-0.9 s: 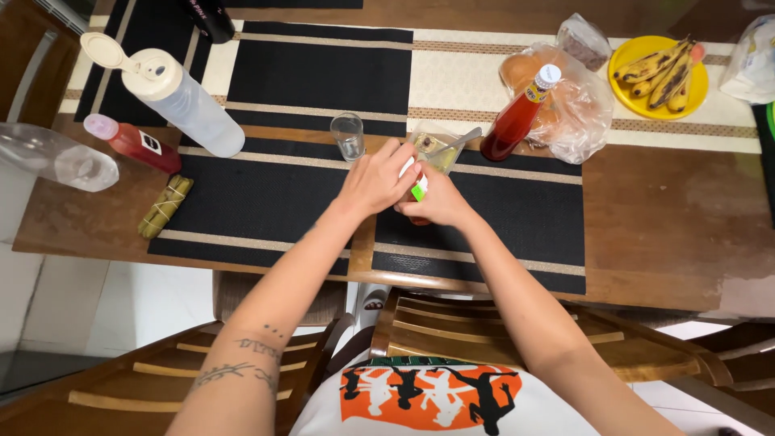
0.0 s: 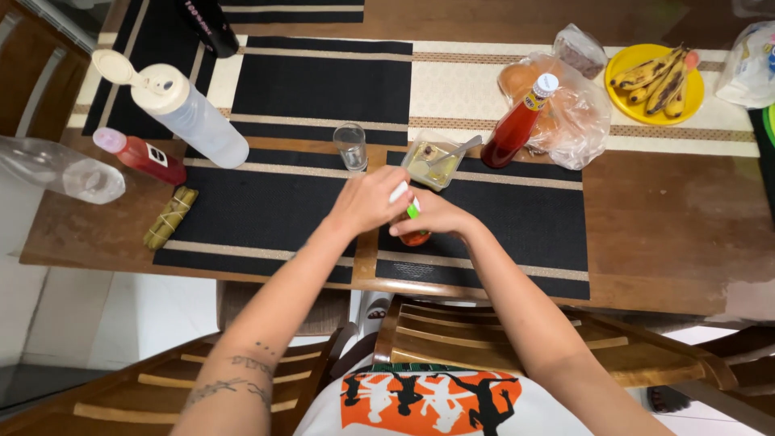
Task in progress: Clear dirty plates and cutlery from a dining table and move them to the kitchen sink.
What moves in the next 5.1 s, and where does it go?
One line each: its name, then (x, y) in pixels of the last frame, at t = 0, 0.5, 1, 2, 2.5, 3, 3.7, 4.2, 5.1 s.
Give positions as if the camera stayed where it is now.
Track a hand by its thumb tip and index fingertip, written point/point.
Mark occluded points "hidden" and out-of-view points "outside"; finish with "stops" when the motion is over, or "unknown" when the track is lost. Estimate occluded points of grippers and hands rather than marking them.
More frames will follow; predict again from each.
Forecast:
small jar with white and yellow lid: (409, 213) (411, 197) (413, 199) (413, 199) (413, 199) (413, 199) hidden hidden hidden
clear drinking glass: (351, 147) (351, 147) (351, 147) (341, 147) (230, 255) outside outside outside hidden
metal spoon: (453, 151) (453, 151) (450, 154) (437, 154) (261, 183) outside outside outside hidden
left hand: (412, 190)/(404, 183) (421, 209)/(428, 178) (385, 185)/(379, 160) (364, 156)/(335, 142) (283, 234)/(214, 231) outside outside outside unknown
right hand: (394, 233)/(393, 210) (471, 148)/(469, 151) (451, 147)/(453, 144) (479, 163)/(473, 166) (328, 208)/(316, 201) outside outside outside unknown

